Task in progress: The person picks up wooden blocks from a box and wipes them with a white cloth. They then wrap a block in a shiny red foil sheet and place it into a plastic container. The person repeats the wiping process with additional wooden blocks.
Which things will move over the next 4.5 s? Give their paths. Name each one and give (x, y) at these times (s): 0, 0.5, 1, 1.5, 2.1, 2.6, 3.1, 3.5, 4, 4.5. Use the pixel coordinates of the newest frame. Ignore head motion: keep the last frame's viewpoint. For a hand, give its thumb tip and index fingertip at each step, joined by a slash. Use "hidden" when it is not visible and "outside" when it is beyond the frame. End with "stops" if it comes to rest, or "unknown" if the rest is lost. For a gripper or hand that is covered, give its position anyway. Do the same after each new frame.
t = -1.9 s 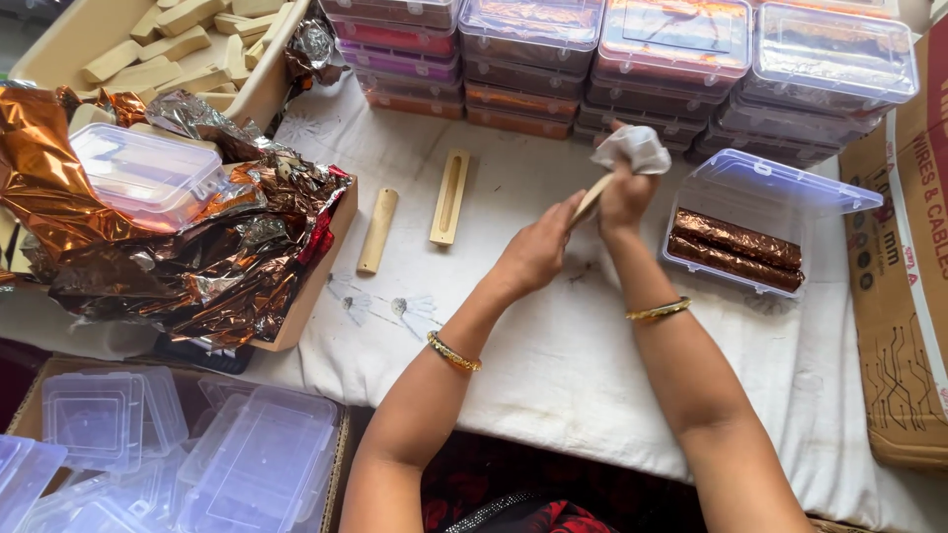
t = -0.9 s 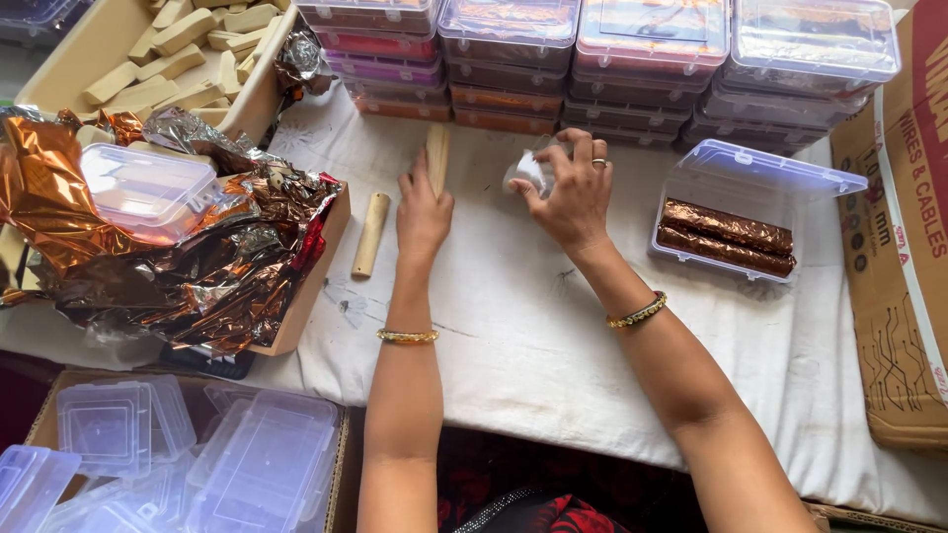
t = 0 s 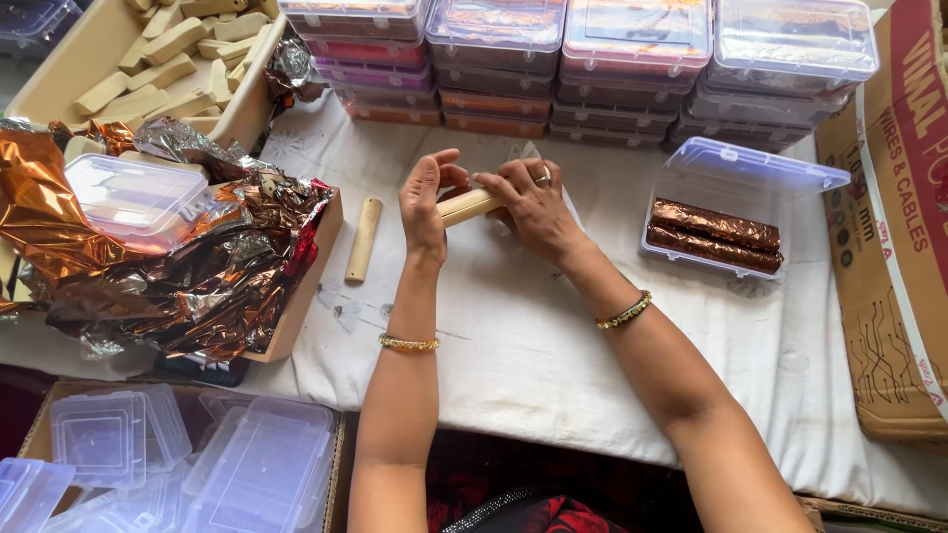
white cloth: (526, 155) (526, 155) (526, 155) (523, 204) (418, 259) (404, 270) stops
smooth wooden block: (468, 203) (489, 181) (488, 173) (543, 128) (534, 129) (716, 106) (627, 191) (514, 196) (503, 209) (522, 217)
grooved wooden block: (471, 212) (490, 190) (489, 182) (536, 136) (547, 141) (747, 129) (626, 202) (513, 206) (501, 222) (522, 228)
left hand: (431, 161)/(456, 156) (469, 173)/(474, 168) (444, 166)/(449, 166) (533, 235)/(520, 163) (411, 273)/(410, 218) (663, 212)/(667, 176) (554, 219)/(557, 194) (348, 260)/(343, 221) (284, 255)/(280, 249) (317, 247)/(300, 250)
right hand: (492, 210)/(476, 178) (495, 196)/(499, 164) (503, 183)/(511, 150) (536, 153)/(554, 126) (534, 148)/(552, 119) (703, 139)/(739, 95) (626, 223)/(633, 196) (528, 220)/(535, 196) (523, 235)/(515, 195) (481, 250)/(471, 231)

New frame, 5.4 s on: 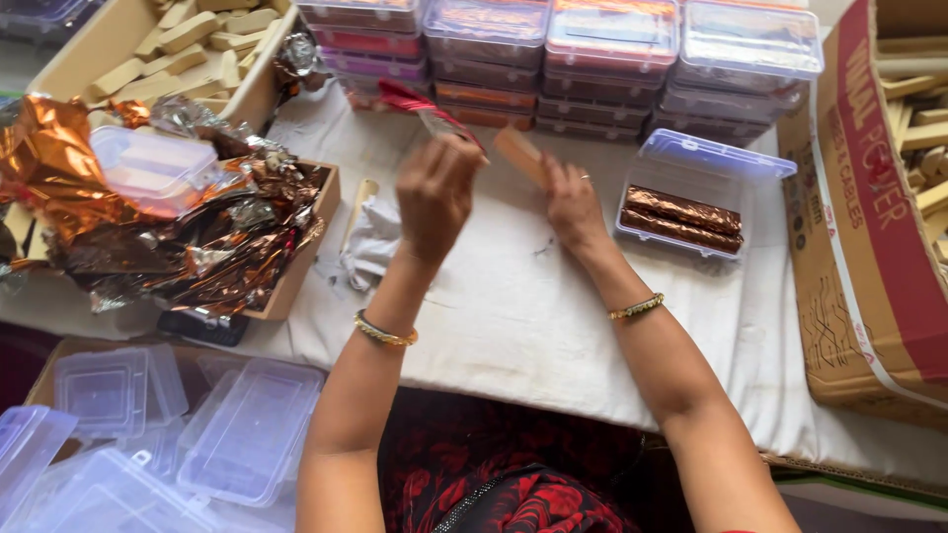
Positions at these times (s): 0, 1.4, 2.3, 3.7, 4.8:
smooth wooden block: (524, 155) (501, 176) (490, 194) hidden (512, 205)
grooved wooden block: (520, 163) (499, 184) (489, 204) hidden hidden
red and silver foil sheet: (430, 116) (509, 177) (507, 181) (503, 188) (513, 195)
left hand: (476, 149)/(466, 151) (458, 214)/(467, 217) (457, 225)/(465, 210) (450, 189)/(445, 184) (474, 203)/(483, 197)
right hand: (545, 184)/(544, 153) (532, 196)/(521, 165) (520, 211)/(509, 186) (559, 189)/(552, 181) (526, 216)/(527, 194)

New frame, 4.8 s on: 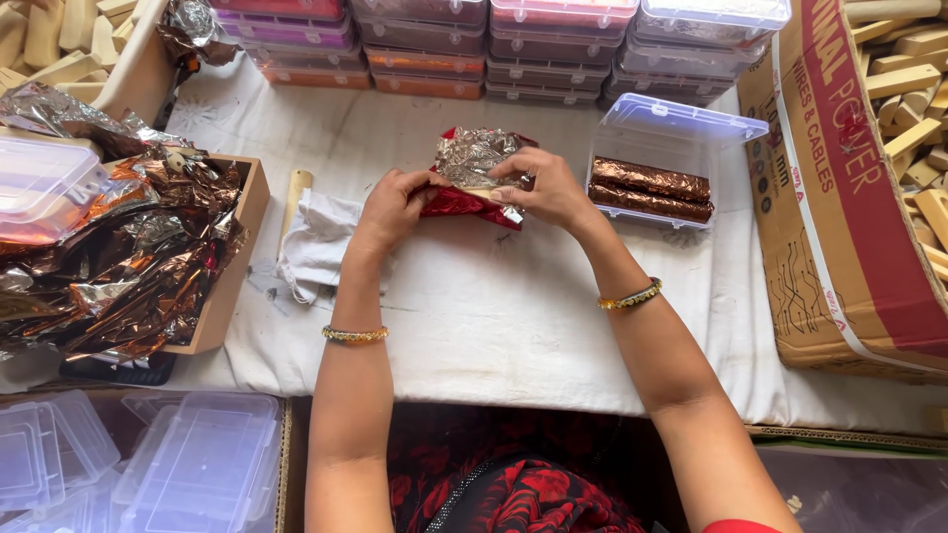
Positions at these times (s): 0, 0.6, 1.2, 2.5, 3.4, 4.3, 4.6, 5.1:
smooth wooden block: (477, 191) (493, 221) (498, 222) hidden hidden hidden hidden hidden
red and silver foil sheet: (477, 178) (482, 196) (485, 197) (477, 181) stops
left hand: (434, 190)/(444, 183) (439, 212)/(449, 206) (439, 213)/(451, 205) (425, 207)/(423, 197) (427, 206)/(421, 201) (463, 229)/(471, 207) (462, 228)/(471, 203) (462, 222)/(463, 200)
right hand: (493, 201)/(492, 176) (497, 180)/(496, 159) (478, 196)/(478, 158) (513, 228)/(512, 197) (513, 223)/(519, 193) (512, 223)/(517, 184) (500, 235)/(496, 212) (503, 230)/(510, 199)

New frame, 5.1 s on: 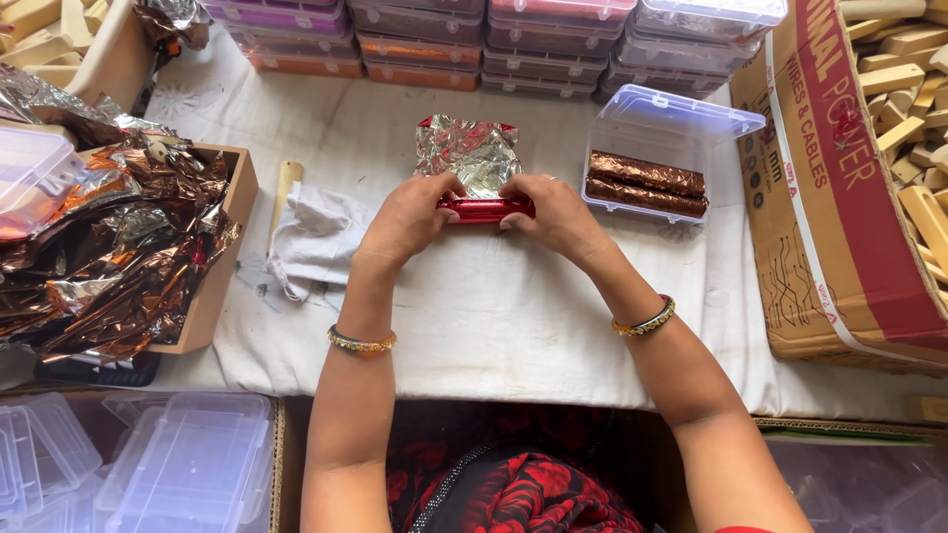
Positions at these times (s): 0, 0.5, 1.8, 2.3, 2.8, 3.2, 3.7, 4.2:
red and silver foil sheet: (470, 173) (467, 173) (470, 182) (477, 184) (478, 183) (481, 191) (467, 196) (471, 197)
left hand: (457, 216)/(458, 194) (450, 221)/(457, 192) (450, 224)/(451, 196) (451, 217)/(454, 194) (452, 213)/(454, 191) (452, 204)/(452, 189) (447, 190)/(443, 188) (445, 187)/(437, 187)
right hand: (499, 224)/(505, 193) (500, 218)/(509, 195) (505, 203)/(515, 180) (517, 193)/(517, 153) (522, 188)/(514, 152) (510, 197)/(509, 162) (499, 218)/(487, 196) (503, 214)/(490, 191)

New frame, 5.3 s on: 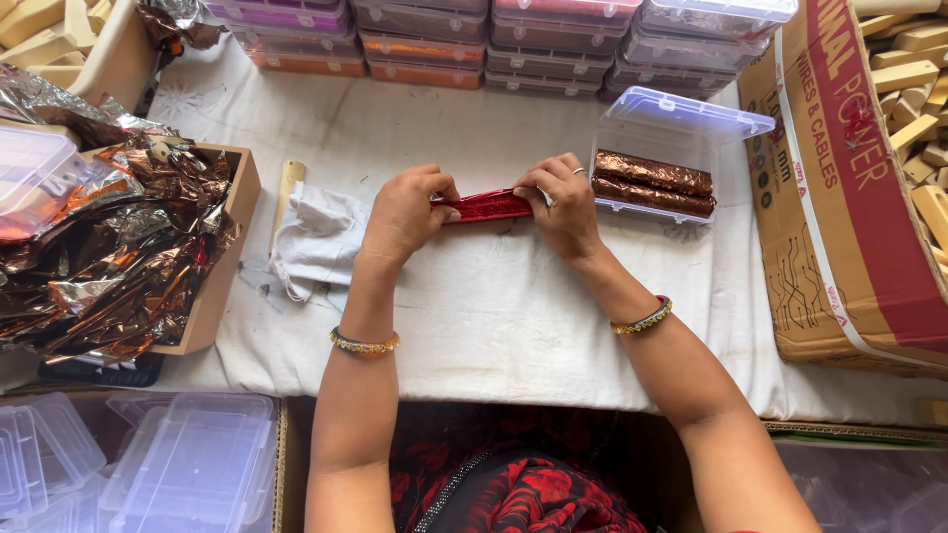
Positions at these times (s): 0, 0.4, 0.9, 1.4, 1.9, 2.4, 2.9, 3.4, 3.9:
red and silver foil sheet: (486, 206) (471, 207) (472, 205) (494, 185) (650, 144) (646, 144) (644, 149) (640, 146) (634, 145)
left hand: (459, 215)/(451, 203) (454, 204)/(449, 202) (452, 221)/(456, 195) (480, 194)/(480, 181) (488, 179)/(488, 144) (495, 192)/(500, 157) (498, 200)/(501, 170) (495, 208)/(496, 184) (499, 216)/(502, 189)
right hand: (516, 187)/(518, 187) (491, 223)/(489, 189) (501, 219)/(495, 196) (514, 192)/(508, 169) (678, 162)/(676, 137) (669, 158)/(667, 136) (669, 156)/(660, 138) (665, 155)/(654, 135) (654, 155)/(654, 141)

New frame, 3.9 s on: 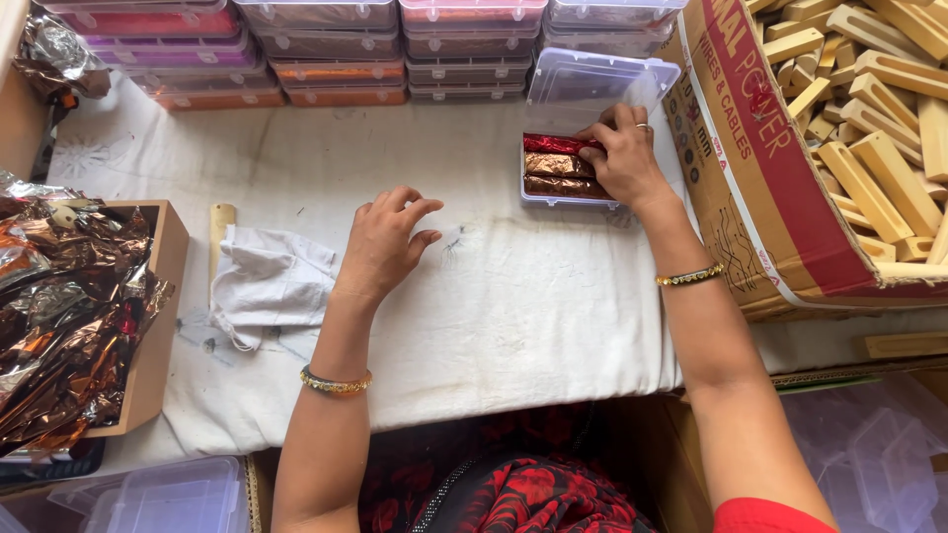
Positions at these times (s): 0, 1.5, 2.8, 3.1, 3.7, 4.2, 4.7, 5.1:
clear plastic container with hinged lid: (581, 148) (577, 175) outside outside outside stops
left hand: (441, 234)/(438, 207) (437, 245)/(434, 216) (448, 253)/(441, 205) stops
right hand: (583, 152)/(580, 138) (600, 215)/(592, 188) (380, 23)/outside outside (513, 84)/outside (936, 39)/outside (799, 164)/(808, 93) (748, 143)/(760, 109)

